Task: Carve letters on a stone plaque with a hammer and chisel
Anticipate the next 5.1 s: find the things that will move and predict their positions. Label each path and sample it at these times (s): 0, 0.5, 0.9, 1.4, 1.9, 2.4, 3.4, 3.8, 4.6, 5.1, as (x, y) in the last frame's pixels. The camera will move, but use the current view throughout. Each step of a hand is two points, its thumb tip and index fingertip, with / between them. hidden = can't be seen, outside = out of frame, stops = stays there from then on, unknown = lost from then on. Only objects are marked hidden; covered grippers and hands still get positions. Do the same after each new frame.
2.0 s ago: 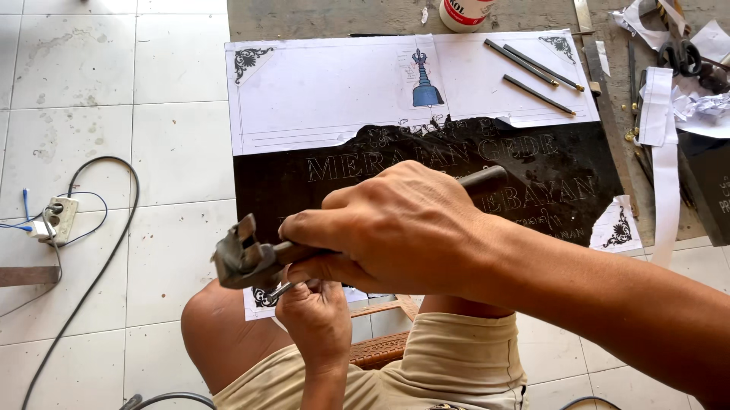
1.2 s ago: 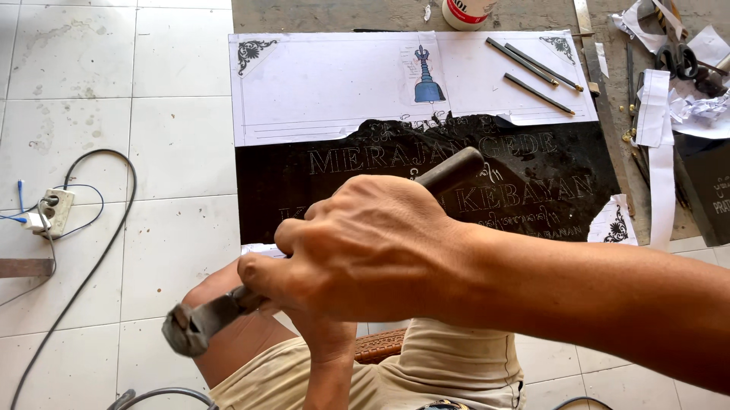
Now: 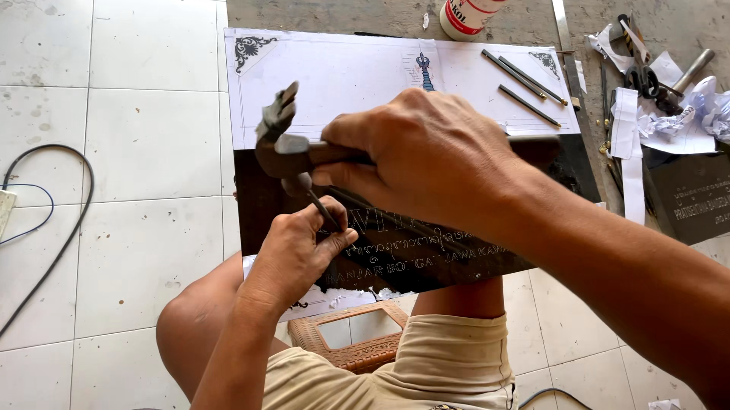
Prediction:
claw hammer with dark handle: (336, 151) (376, 125) (310, 183) (301, 174) (330, 149) (381, 127) (361, 218) (347, 237) (355, 146) (412, 124)
thin metal chisel: (324, 212) (319, 200) (293, 250) (285, 242) (315, 225) (332, 204) (295, 260) (306, 244) (326, 215) (348, 198)
left hand: (355, 235)/(341, 236) (351, 224)/(335, 223) (328, 244)/(304, 236) (326, 247)/(308, 238) (344, 225)/(331, 233) (356, 224)/(342, 227) (336, 251)/(316, 241) (324, 261)/(315, 265) (349, 219)/(338, 222) (366, 218)/(353, 215)
right hand: (316, 167)/(339, 153) (357, 144)/(372, 133) (298, 205)/(324, 185) (293, 200)/(336, 184) (316, 164)/(350, 157) (354, 141)/(375, 136) (359, 236)/(368, 209) (332, 254)/(365, 233) (338, 159)/(362, 156) (385, 136)/(409, 144)

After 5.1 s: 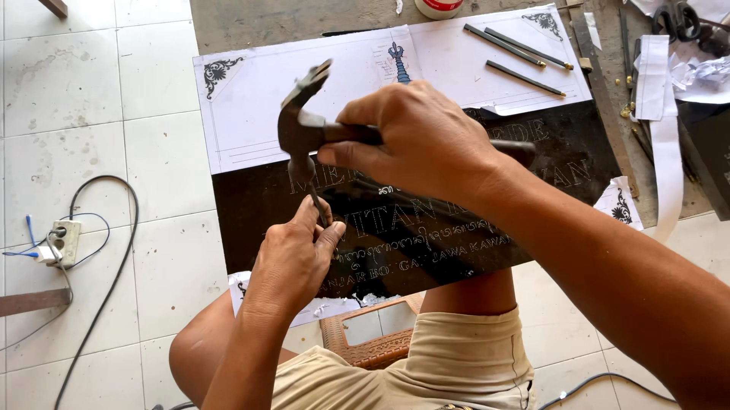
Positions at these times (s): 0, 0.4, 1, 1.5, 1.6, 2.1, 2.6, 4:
claw hammer with dark handle: (354, 134) (379, 136) (417, 129) (416, 146) (386, 175) (291, 195) (292, 157) (410, 129)
thin metal chisel: (321, 210) (334, 206) (359, 204) (295, 225) (300, 238) (303, 242) (314, 219) (361, 211)
left hand: (340, 228)/(329, 225) (349, 229)/(331, 229) (361, 234)/(342, 224) (336, 239)/(311, 225) (336, 245)/(315, 243) (335, 247)/(317, 255) (342, 241)/(327, 243) (356, 251)/(352, 242)
right hand: (325, 151)/(357, 155) (350, 156)/(379, 167) (396, 161)/(406, 169) (399, 180)/(401, 176) (373, 201)/(370, 185) (264, 224)/(276, 196) (272, 182)/(303, 174) (399, 162)/(408, 165)

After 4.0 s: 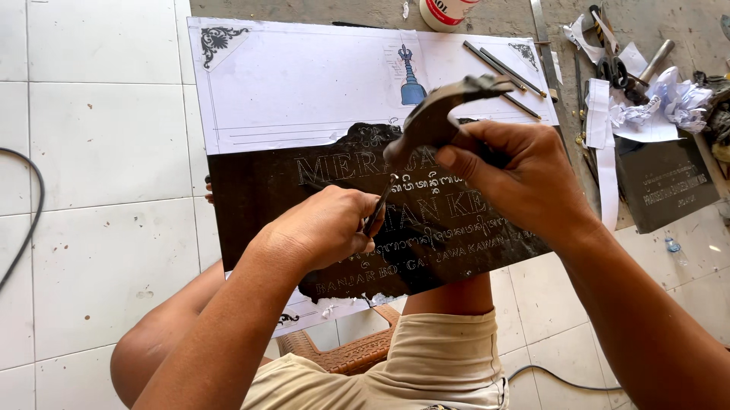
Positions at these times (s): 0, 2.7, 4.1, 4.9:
claw hammer with dark handle: (454, 131) (290, 199) (353, 299) (324, 188)
thin metal chisel: (376, 210) hidden hidden (314, 229)
left hand: (368, 251)/(366, 242) (306, 348)/(301, 376) (291, 296)/(285, 304) (344, 238)/(331, 243)
right hand: (440, 162)/(444, 166) (311, 200)/(340, 204) (356, 307)/(368, 286) (304, 208)/(338, 188)

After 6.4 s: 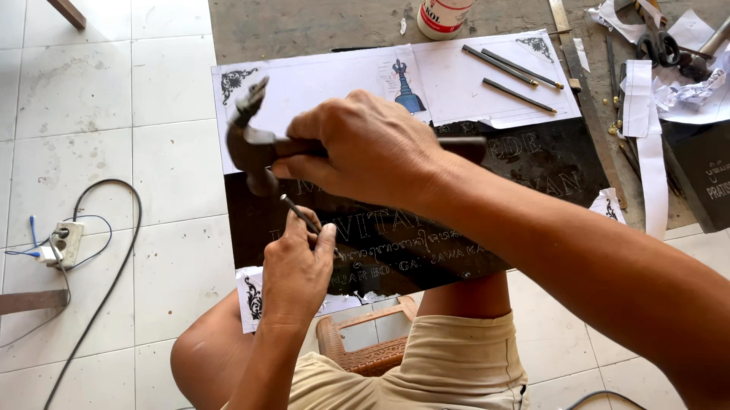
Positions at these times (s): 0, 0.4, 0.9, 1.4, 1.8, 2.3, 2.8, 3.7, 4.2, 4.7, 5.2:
claw hammer with dark handle: (302, 147) (334, 136) (379, 124) (410, 142) (430, 147) (402, 167) (373, 179) (369, 135) (387, 141) (415, 150) (448, 163)
thin metal chisel: (305, 219) (317, 210) (337, 201) (359, 209) (366, 210) (281, 221) (320, 226) (332, 204) (343, 210) (358, 214) (378, 217)
left hand: (331, 228)/(320, 232) (338, 228)/(327, 225) (351, 229)/(337, 228) (362, 237)/(346, 232) (364, 240)/(349, 232) (311, 228)/(298, 229) (343, 236)/(331, 232) (347, 230)/(334, 229) (353, 233)/(335, 230) (358, 242)/(349, 229) (362, 248)/(357, 237)
right hand: (281, 172)/(309, 163) (313, 154)/(339, 156) (359, 151)/(370, 157) (395, 161)/(405, 168) (413, 168)/(423, 174) (388, 191)/(386, 180) (351, 194)/(361, 184) (348, 146)/(371, 153) (364, 151)/(380, 161) (399, 167)/(402, 168) (432, 186)/(436, 185)

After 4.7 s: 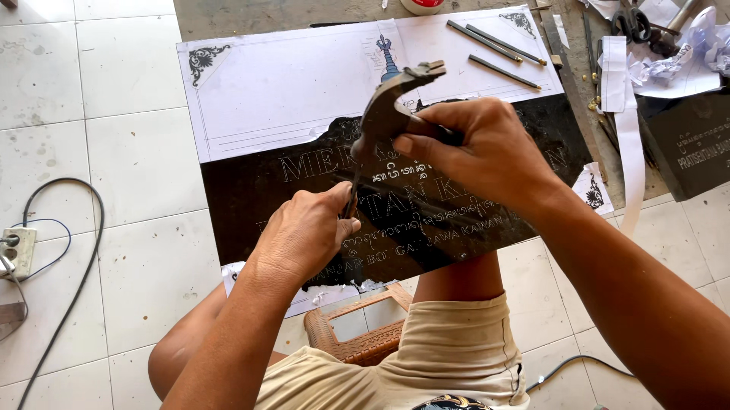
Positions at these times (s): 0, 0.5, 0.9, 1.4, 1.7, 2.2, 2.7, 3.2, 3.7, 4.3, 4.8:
claw hammer with dark handle: (415, 124) (451, 138) (465, 148) (407, 138) (359, 109) (376, 96) (439, 124) (457, 168) (438, 179) (439, 120) (466, 147)
thin metal chisel: (352, 197) (373, 200) (374, 194) (325, 192) (323, 194) (338, 186) (370, 197) (322, 218) (320, 203) (347, 190) (375, 200)
left hand: (355, 226)/(343, 214) (357, 233)/(352, 222) (354, 223)/(352, 217) (345, 221)/(334, 218) (344, 222)/(333, 220) (348, 224)/(340, 221) (359, 233)/(359, 226) (334, 213)/(322, 202) (338, 225)/(326, 216) (351, 222)/(346, 214) (362, 234)/(357, 228)
right hand: (400, 143)/(402, 145) (434, 163)/(438, 162) (447, 174)/(451, 174) (388, 168)/(389, 160) (338, 136)/(346, 130) (357, 129)/(364, 125) (427, 147)/(432, 148) (439, 167)/(442, 176) (420, 180)/(425, 194) (429, 142)/(426, 138) (446, 174)/(449, 169)

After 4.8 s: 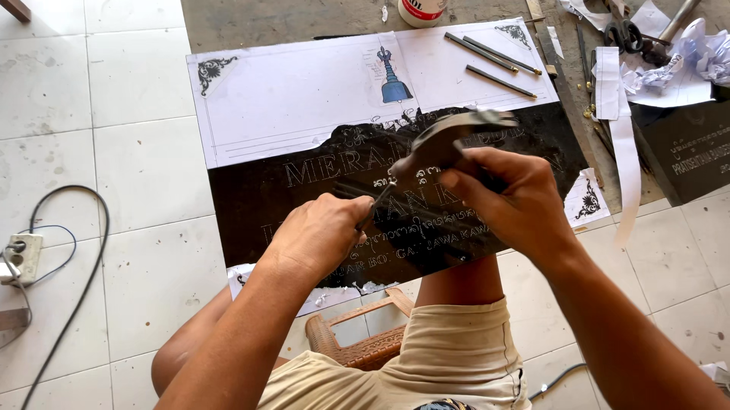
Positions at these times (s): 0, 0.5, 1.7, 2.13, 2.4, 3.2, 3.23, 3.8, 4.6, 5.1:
claw hammer with dark handle: (462, 156) (499, 204) (419, 143) (410, 138) (374, 131) (395, 178) (398, 184) (409, 191) (535, 221) (506, 246)
thin metal chisel: (375, 207) (400, 220) (355, 203) (345, 209) (325, 206) (383, 312) (368, 295) (270, 227) (408, 226) (413, 238)
left hand: (363, 240)/(358, 234) (367, 232)/(381, 235) (351, 235)/(341, 220) (348, 233)/(338, 220) (338, 229)/(322, 229) (378, 308)/(389, 288) (346, 289)/(361, 282) (309, 233)/(291, 233) (352, 236)/(374, 249) (354, 244)/(377, 257)
right hand: (443, 181)/(446, 177) (477, 216)/(477, 207) (402, 157)/(407, 158) (394, 153)/(402, 156) (352, 150)/(376, 156) (384, 193)/(383, 197) (387, 195)/(385, 200) (398, 198)/(396, 207) (515, 236)/(516, 225) (488, 256)/(492, 245)

